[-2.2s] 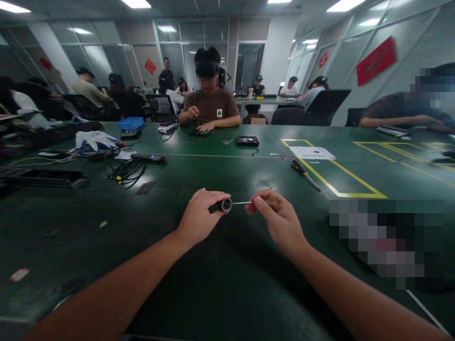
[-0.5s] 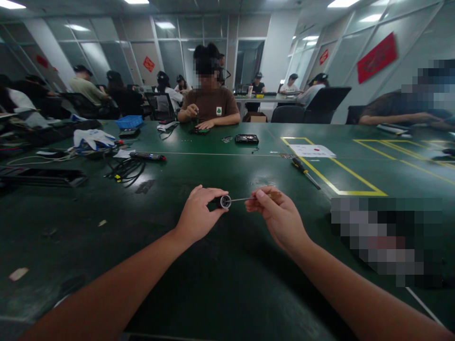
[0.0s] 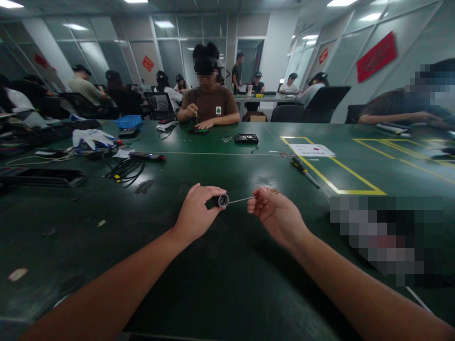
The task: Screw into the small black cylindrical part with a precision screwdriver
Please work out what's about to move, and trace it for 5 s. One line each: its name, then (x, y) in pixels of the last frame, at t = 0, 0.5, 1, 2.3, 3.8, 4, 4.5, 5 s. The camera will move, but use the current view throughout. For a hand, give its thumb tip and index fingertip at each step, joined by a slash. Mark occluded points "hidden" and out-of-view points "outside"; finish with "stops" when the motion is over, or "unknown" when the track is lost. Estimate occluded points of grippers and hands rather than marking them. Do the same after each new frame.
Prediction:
right hand: (259, 186)/(256, 194) (255, 192)/(252, 195) (248, 194)/(247, 202) (262, 187)/(249, 188) (257, 186)/(252, 191) (257, 188)/(252, 192) (262, 183)/(256, 191) (258, 189)/(252, 191)

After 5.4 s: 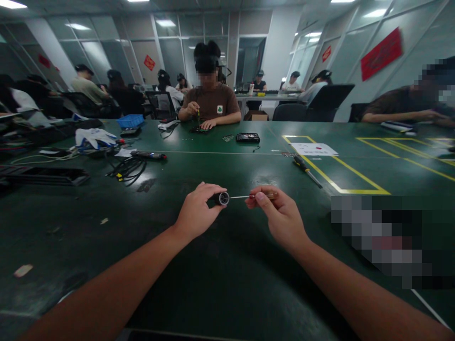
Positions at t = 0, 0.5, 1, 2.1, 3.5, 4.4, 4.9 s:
right hand: (255, 192)/(251, 193) (259, 183)/(255, 193) (257, 188)/(252, 190) (256, 188)/(252, 190) (259, 182)/(251, 194) (260, 183)/(254, 191) (251, 193)/(247, 194)

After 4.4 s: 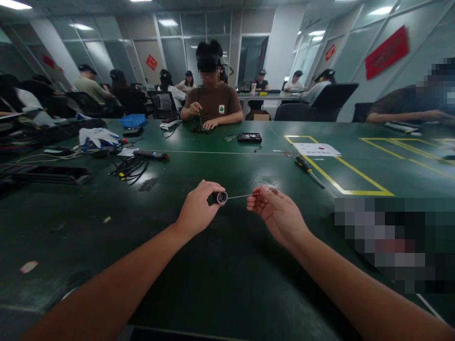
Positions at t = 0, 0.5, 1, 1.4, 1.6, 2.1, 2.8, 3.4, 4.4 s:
right hand: (262, 183)/(255, 191) (253, 194)/(249, 194) (256, 185)/(250, 193) (254, 191)/(249, 193) (251, 192)/(247, 193) (256, 189)/(251, 192) (258, 186)/(252, 193) (252, 193)/(248, 193) (249, 198)/(245, 196)

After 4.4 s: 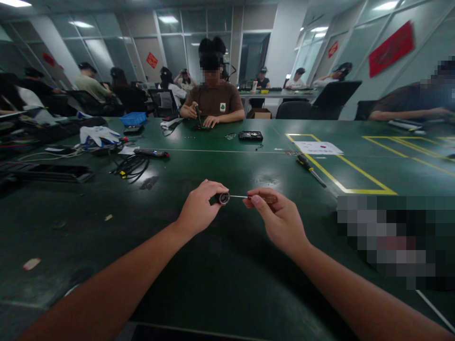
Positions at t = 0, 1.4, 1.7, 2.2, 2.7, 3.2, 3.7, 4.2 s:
precision screwdriver: (251, 197) (251, 196) (252, 197) (254, 194) (254, 197) (253, 197) (251, 200) (247, 205)
right hand: (252, 197)/(247, 195) (252, 192)/(248, 193) (252, 193)/(248, 193) (255, 191)/(251, 191) (252, 194)/(248, 192) (253, 195)/(248, 193) (251, 199)/(245, 197) (246, 209)/(240, 205)

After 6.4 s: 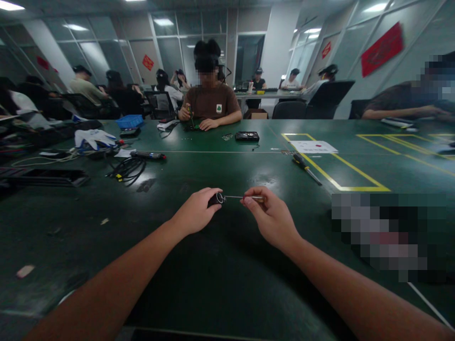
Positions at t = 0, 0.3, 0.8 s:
precision screwdriver: (245, 198) (248, 195) (254, 189)
right hand: (245, 198)/(244, 197) (249, 194)/(248, 194) (257, 188)/(257, 188)

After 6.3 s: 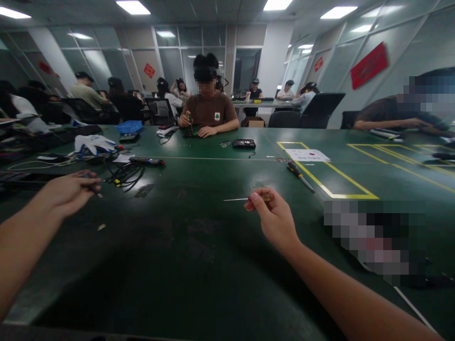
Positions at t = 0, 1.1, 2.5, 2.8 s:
precision screwdriver: (247, 199) (257, 207) (253, 204) (251, 208)
left hand: (108, 180)/(108, 172) (234, 222)/(236, 204) (227, 214)/(232, 200) (227, 214)/(231, 200)
right hand: (251, 194)/(251, 197) (258, 200)/(256, 205) (258, 195)/(253, 203) (253, 204)/(249, 208)

